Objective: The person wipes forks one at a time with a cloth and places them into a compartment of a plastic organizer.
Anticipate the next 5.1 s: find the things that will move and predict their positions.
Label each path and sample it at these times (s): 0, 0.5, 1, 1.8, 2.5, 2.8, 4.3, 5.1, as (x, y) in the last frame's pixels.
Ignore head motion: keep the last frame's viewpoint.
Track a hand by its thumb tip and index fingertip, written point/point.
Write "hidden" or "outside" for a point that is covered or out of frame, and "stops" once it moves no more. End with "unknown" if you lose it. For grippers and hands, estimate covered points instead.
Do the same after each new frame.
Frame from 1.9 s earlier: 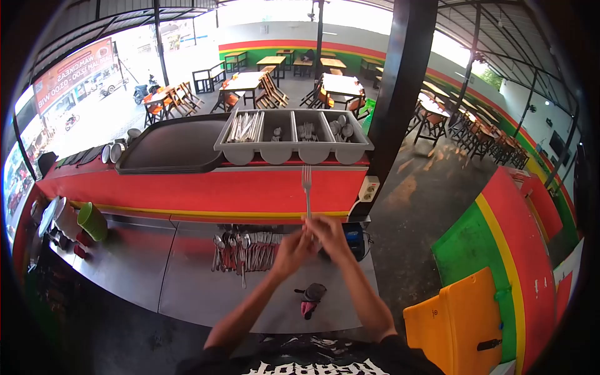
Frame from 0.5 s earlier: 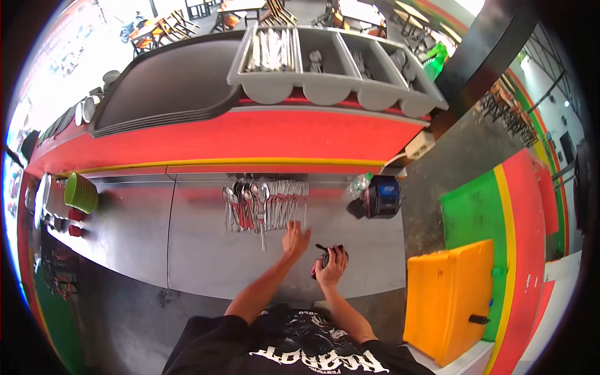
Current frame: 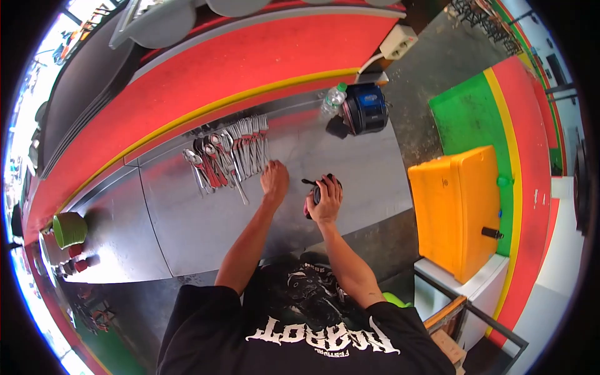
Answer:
dark grey and pink cloth: (319, 195) (312, 209) (262, 242) (280, 211) (257, 228) (270, 209) (252, 229) (259, 222)
metal fork: (266, 142) (282, 209) (276, 222) (253, 247) (247, 254) (248, 249) (247, 258) (244, 262)
left hand: (283, 167)/(279, 167) (282, 220)/(283, 228) (278, 233)/(277, 237) (271, 235)/(273, 243) (271, 233)/(272, 242) (270, 235)/(271, 244) (264, 232)/(268, 248) (263, 229)/(266, 246)
right hand: (314, 193)/(319, 181) (320, 191)/(325, 185) (272, 227)/(273, 223) (296, 189)/(299, 185) (268, 212)/(270, 207) (279, 188)/(284, 184) (253, 211)/(254, 208) (253, 226)/(258, 221)

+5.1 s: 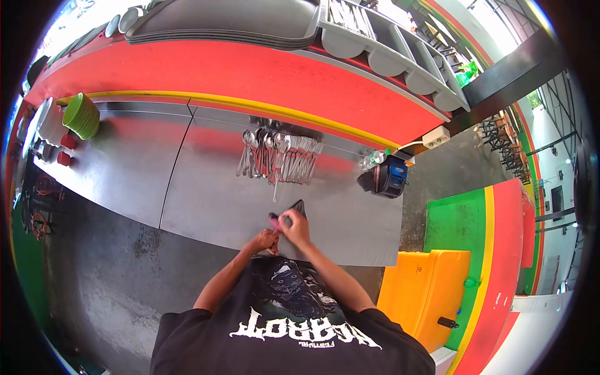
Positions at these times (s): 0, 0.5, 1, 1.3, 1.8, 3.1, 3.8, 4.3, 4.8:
dark grey and pink cloth: (289, 216) (319, 194) (321, 204) (315, 224) (315, 233) (315, 233) (315, 233) (323, 202) (333, 186)
metal fork: (277, 233) (283, 230) (276, 225) (305, 209) (345, 192) (432, 57) hidden hidden hidden
left hand: (280, 227)/(274, 243) (280, 240)/(269, 253) (271, 236)/(273, 243) (299, 227)/(302, 231) (346, 213)/(347, 216) (433, 52)/(420, 55) (335, 235)/(332, 220) (310, 204)/(305, 186) (304, 176)/(300, 157)
right hand: (280, 217)/(285, 215) (315, 193)/(319, 194) (316, 200)/(324, 197) (307, 229)/(315, 219) (339, 227)/(336, 226) (439, 72)/(436, 75) (304, 256)/(306, 236) (316, 215)/(328, 197) (324, 197)/(339, 185)

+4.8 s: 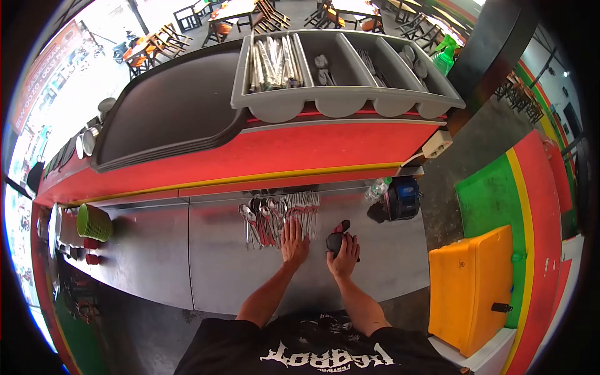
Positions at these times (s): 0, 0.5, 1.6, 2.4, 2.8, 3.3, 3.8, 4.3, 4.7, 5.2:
dark grey and pink cloth: (337, 241) (338, 236) (341, 238) (316, 275) (343, 244) (306, 290) (317, 266) (333, 255) (342, 264) (313, 287)
left hand: (307, 236)/(297, 220) (308, 234)/(306, 220) (304, 240)/(301, 240) (313, 290)/(311, 295) (310, 290)/(312, 295) (305, 288)/(308, 285) (306, 284)/(312, 286) (308, 287)/(311, 286) (308, 292)/(303, 287) (301, 292)/(302, 293)
right hand: (333, 251)/(344, 235) (333, 249)/(345, 232) (335, 249)/(347, 235) (320, 289)/(318, 280) (347, 255)/(348, 245) (310, 299)/(307, 290) (325, 272)/(322, 264) (339, 255)/(343, 245) (347, 269)/(352, 260) (323, 290)/(321, 280)

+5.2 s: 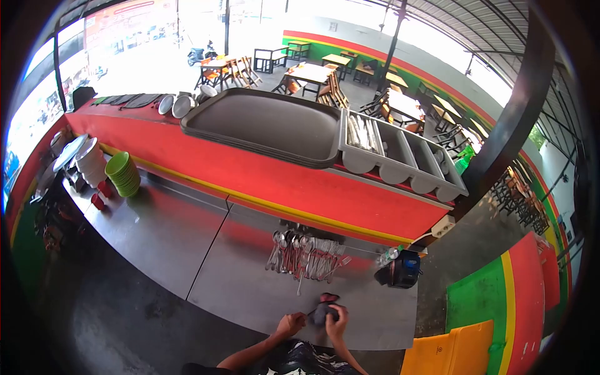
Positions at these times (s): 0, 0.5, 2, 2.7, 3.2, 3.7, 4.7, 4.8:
dark grey and pink cloth: (324, 309) (317, 302) (322, 294) (347, 301) (367, 307) stops
metal fork: (308, 314) (307, 311) (310, 314) (319, 298) (387, 271) (449, 166) hidden hidden
left hand: (305, 318)/(304, 320) (303, 315)/(305, 317) (302, 319)/(304, 320) (307, 313)/(309, 318) (376, 298)/(378, 302) (446, 191)/(439, 192) (410, 232)/(414, 216) (378, 261)/(380, 249)
right hand: (330, 315)/(332, 305) (324, 307)/(321, 299) (324, 304)/(327, 295) (349, 312)/(358, 307) (385, 281)/(378, 279) (445, 171)/(442, 171) (430, 221)/(431, 219) (391, 266)/(392, 260)

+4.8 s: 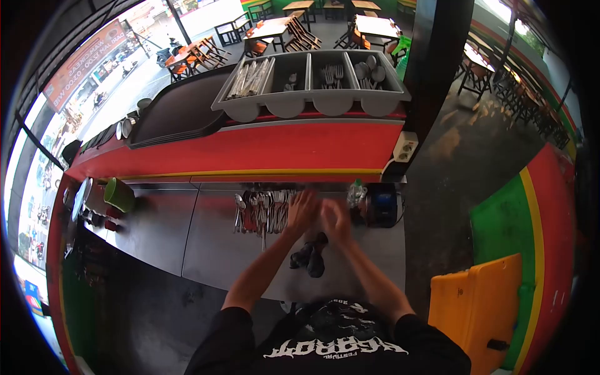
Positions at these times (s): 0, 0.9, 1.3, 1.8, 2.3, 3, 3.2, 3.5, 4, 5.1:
dark grey and pink cloth: (309, 257) (298, 254) (273, 265) (293, 246) (293, 234) (285, 252) (304, 244) (280, 244) (270, 267) (304, 274)
metal fork: hidden (291, 260) (303, 252) (293, 259) (293, 260) (290, 263) (291, 264) (287, 262) (293, 251) (285, 249)
left hand: (317, 205)/(316, 191) (283, 260)/(282, 265) (277, 270)/(275, 264) (280, 264)/(276, 271) (278, 269)/(274, 277) (277, 270)/(273, 276) (274, 273)/(271, 279) (274, 269)/(273, 277) (275, 273)/(273, 278) (268, 263)/(271, 272)
right hand: (324, 210)/(325, 203) (299, 265)/(302, 252) (272, 276)/(278, 266) (294, 253)/(300, 246) (302, 240)/(309, 235) (296, 256)/(296, 245) (317, 241)/(322, 232) (292, 251)/(296, 242) (280, 267)/(280, 258) (317, 276)/(322, 274)

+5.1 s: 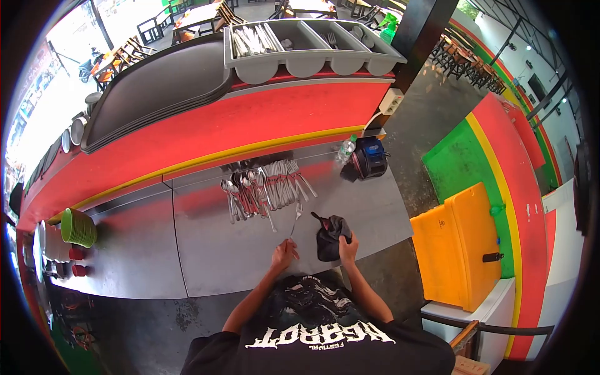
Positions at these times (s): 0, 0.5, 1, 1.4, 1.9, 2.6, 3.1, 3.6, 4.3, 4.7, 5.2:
dark grey and pink cloth: (331, 236) (292, 246) (314, 222) (328, 206) (295, 235) (318, 207) (284, 243) (305, 216) (323, 223) (336, 227) (336, 227)
metal fork: (295, 221) (299, 229) (298, 240) (300, 234) (299, 234) (296, 234) (296, 232) (294, 239) (293, 217) (334, 177) (361, 41)
left hand: (291, 239)/(294, 248) (290, 245)/(293, 252) (290, 250)/(291, 262) (290, 248)/(291, 261) (289, 247)/(289, 257) (287, 248)/(288, 259) (286, 250)/(287, 258) (288, 248)/(287, 260) (286, 235)/(292, 244) (319, 205)/(327, 219) (364, 75)/(355, 76)
right hand: (341, 235)/(344, 232) (291, 247)/(293, 238) (321, 217)/(324, 212) (329, 196)/(334, 197) (298, 238)/(304, 234) (325, 192)/(331, 196) (286, 245)/(294, 243) (313, 215)/(319, 214) (331, 226)/(346, 219) (329, 197)/(322, 198) (360, 52)/(363, 64)

